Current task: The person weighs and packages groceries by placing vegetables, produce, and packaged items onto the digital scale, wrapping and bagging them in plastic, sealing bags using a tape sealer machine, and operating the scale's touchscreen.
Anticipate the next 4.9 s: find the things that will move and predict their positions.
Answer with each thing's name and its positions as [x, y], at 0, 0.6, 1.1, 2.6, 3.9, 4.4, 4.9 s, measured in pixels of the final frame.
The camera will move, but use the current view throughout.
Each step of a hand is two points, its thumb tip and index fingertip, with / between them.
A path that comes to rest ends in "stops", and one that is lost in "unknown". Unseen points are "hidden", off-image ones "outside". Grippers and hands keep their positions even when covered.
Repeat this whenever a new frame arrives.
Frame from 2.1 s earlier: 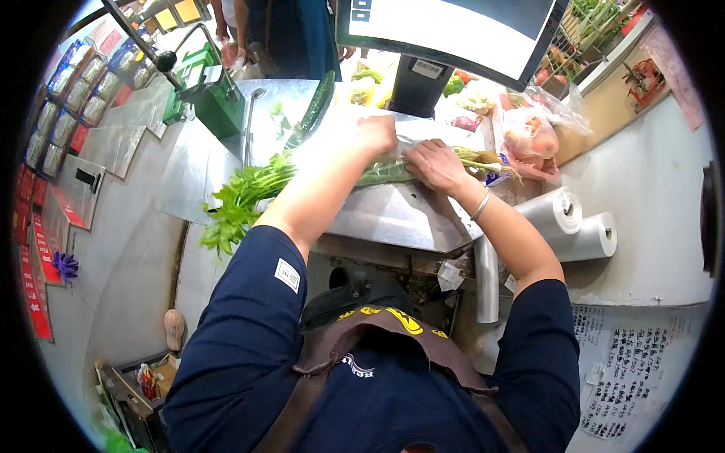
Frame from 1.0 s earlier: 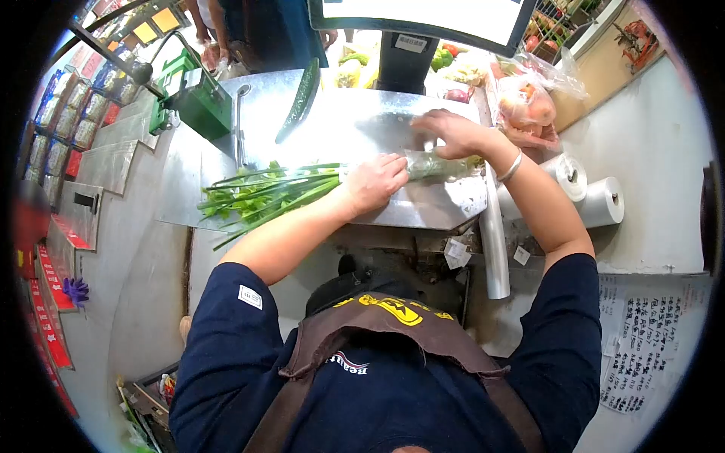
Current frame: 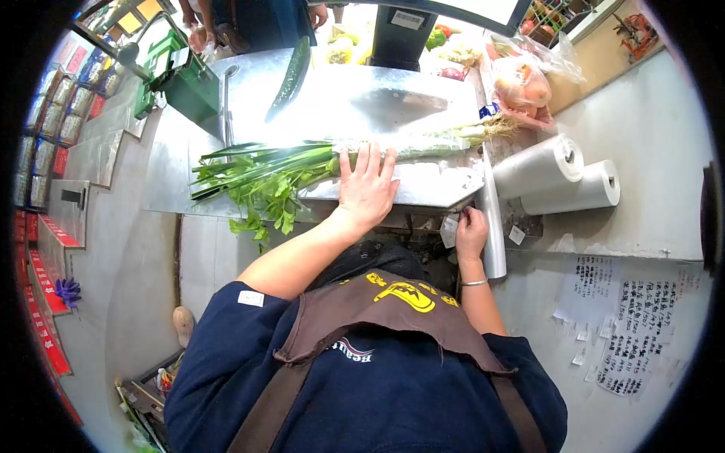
bunch of celery and green onions: [346, 153] [338, 154] [374, 154] [341, 156] [208, 133] [222, 136] [222, 136]
long dark green cucumber: [291, 79] [291, 79] [291, 79] [291, 79] [291, 79] [297, 71] [320, 125]
white barcode label: [463, 212] [411, 142] [416, 143] [369, 144] [213, 107] hidden hidden
left hand: [394, 181]/[392, 149] [394, 182]/[392, 153] [397, 182]/[398, 154] [407, 190]/[404, 180] [215, 130]/[207, 130] [297, 89]/[289, 81] [286, 180]/[285, 146]
right hand: [463, 214]/[465, 210] [416, 135]/[422, 128] [461, 179]/[475, 166] [376, 146]/[384, 129] [428, 169]/[434, 157] [451, 205]/[460, 196] [531, 208]/[536, 206]

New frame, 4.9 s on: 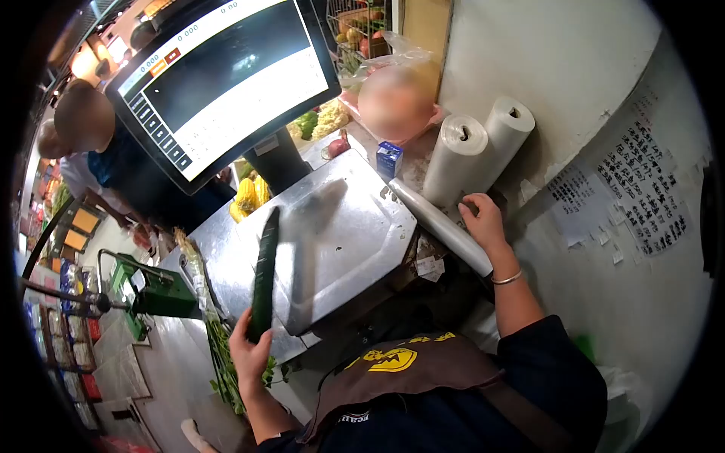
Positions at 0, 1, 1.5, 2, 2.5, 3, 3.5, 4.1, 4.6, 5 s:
long dark green cucumber: [264, 277] [320, 243] stops
clear plastic bag sheet: hidden hidden hidden hidden hidden [502, 205] [524, 218] [573, 275] [397, 312] [337, 268]
left hand: [269, 333]/[252, 310] [254, 163]/[223, 148] [271, 99]/[249, 85] [456, 109]/[461, 118] [435, 142]/[442, 146] [522, 218]/[521, 217] [482, 156]/[474, 126] [540, 305]/[528, 291] [352, 321]/[329, 327] [295, 286]/[255, 294]
right hand: [462, 207]/[466, 200] [492, 215]/[495, 207] [501, 207]/[501, 201] [478, 150]/[485, 142] [492, 146]/[482, 137] [523, 181]/[523, 180] [546, 240]/[546, 245] [613, 205]/[595, 222] [417, 263]/[400, 215] [351, 149]/[342, 137]

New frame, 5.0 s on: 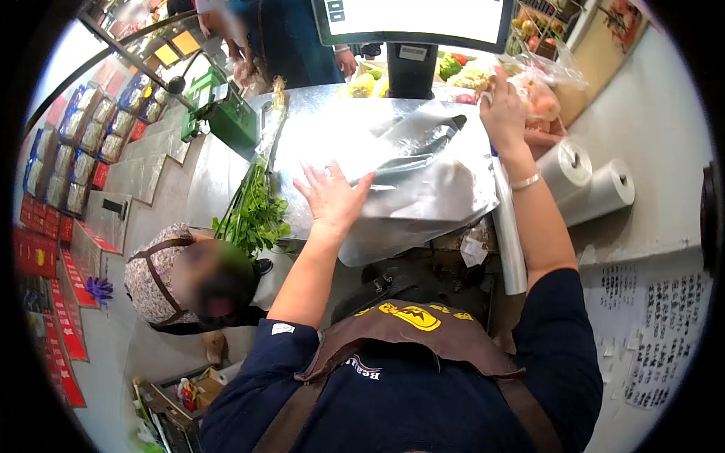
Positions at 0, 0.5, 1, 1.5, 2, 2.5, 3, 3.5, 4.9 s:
long dark green cucumber: [410, 156] [407, 159] [398, 118] [394, 191] [403, 163] [408, 171] [386, 165] [372, 165] [283, 112]
clear plastic bag sheet: [413, 181] [404, 168] [394, 126] [397, 173] [417, 159] [409, 164] [372, 164] [368, 165] [279, 109]
white barcode label: hidden hidden hidden hidden hidden [482, 231] [434, 190] [400, 157] [292, 120]
left hand: [366, 171]/[327, 154] [388, 181]/[385, 159] [354, 129]/[357, 120] [377, 163]/[372, 157] [392, 171]/[391, 164] [391, 196]/[390, 187] [390, 198]/[387, 193] [387, 196]/[384, 191] [300, 134]/[291, 135]
right hand: [488, 99]/[487, 85] [460, 144]/[439, 125] [456, 110]/[449, 95] [452, 184]/[439, 163] [438, 157]/[441, 141] [477, 231]/[482, 224] [424, 202]/[430, 198] [410, 167]/[412, 142] [499, 225]/[514, 214]

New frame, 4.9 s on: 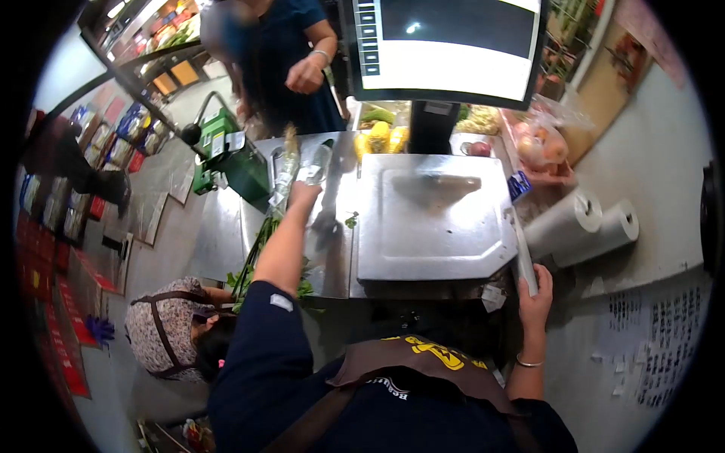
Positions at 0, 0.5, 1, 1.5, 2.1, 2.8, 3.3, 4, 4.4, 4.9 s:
long dark green cucumber: [316, 176] [304, 171] [290, 187] [290, 187] [290, 187] hidden hidden hidden hidden hidden
clear plastic bag sheet: [316, 176] [304, 171] [290, 187] [290, 187] [290, 187] hidden hidden hidden hidden hidden
green cabbage in clear bag: hidden hidden hidden hidden hidden [67, 235] [227, 137] [221, 160] [390, 215] [430, 228]
left hand: [321, 189]/[309, 189] [315, 180]/[296, 174] [296, 244]/[292, 242] [308, 290]/[302, 289] [309, 302]/[304, 301] [88, 343]/[64, 284] [204, 263]/[202, 264] [235, 256]/[235, 259] [305, 259]/[303, 260] [342, 261]/[346, 249]
right hand: [523, 279]/[536, 268] [515, 278]/[530, 266] [523, 210]/[528, 203] [556, 135]/[561, 142] [554, 123]/[559, 132] [549, 166]/[560, 177] [310, 98]/[331, 95] [305, 114]/[301, 116] [439, 188]/[435, 182] [395, 278]/[391, 240]

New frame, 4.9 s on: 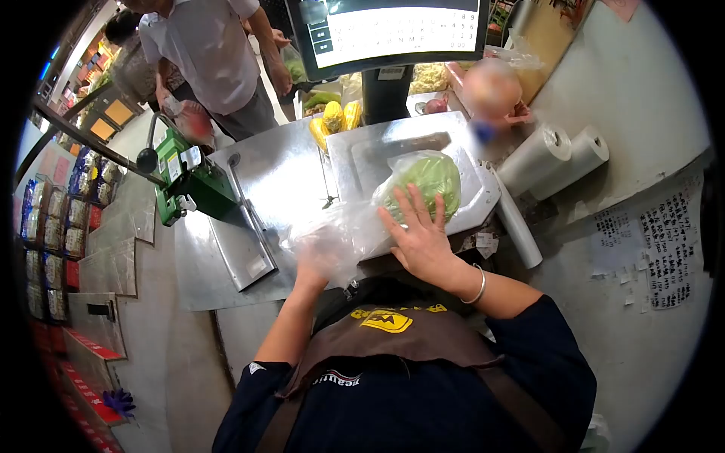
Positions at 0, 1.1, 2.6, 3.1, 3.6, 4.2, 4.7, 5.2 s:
white barcode label: hidden hidden [498, 212] [506, 189] [471, 150] hidden hidden hidden
green cabbage in clear bag: [421, 189] [422, 157] [422, 157] [422, 157] [420, 156] [286, 235] [207, 228] [213, 221]
left hand: [336, 249]/[336, 236] [304, 254]/[297, 242] [337, 248]/[338, 247] [378, 246]/[374, 233] [377, 138]/[381, 131] [277, 169]/[268, 153] [157, 187]/[158, 183] [166, 193]/[167, 185]
right hand: [397, 249]/[384, 211] [420, 158]/[431, 115] [504, 220]/[503, 209] [514, 192]/[514, 192] [449, 162]/[480, 126] [271, 202]/[261, 177] [197, 207]/[198, 200] [170, 193]/[179, 199]

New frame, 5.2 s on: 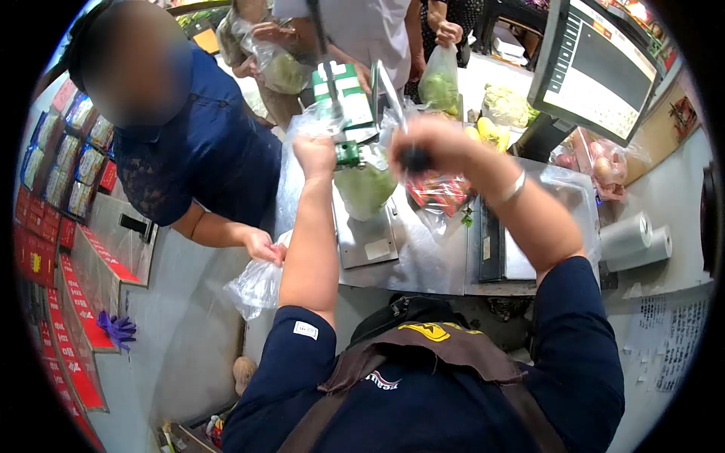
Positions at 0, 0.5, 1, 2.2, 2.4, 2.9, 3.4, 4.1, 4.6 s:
green cabbage in clear bag: [365, 188] [350, 192] [406, 171] [446, 198] [470, 200] [470, 200] [470, 200] hidden hidden
clear bag of red packaged snacks: [437, 187] [437, 187] [455, 156] [613, 207] [608, 225] [626, 255] [614, 252] [620, 247] [600, 229]
left hand: [321, 133]/[323, 125] [333, 137]/[333, 131] [384, 142]/[388, 136] [440, 145]/[432, 138] [542, 198]/[518, 169] [598, 267]/[578, 231] [589, 267]/[571, 232] [593, 259]/[578, 229] [570, 254]/[559, 213]
right hand: [388, 140]/[393, 153] [410, 182]/[403, 175] [413, 128]/[412, 122] [648, 155]/[633, 145] [653, 170]/[644, 162] [631, 197]/[628, 184] [632, 197]/[622, 185] [622, 198]/[613, 187] [594, 213]/[592, 210]

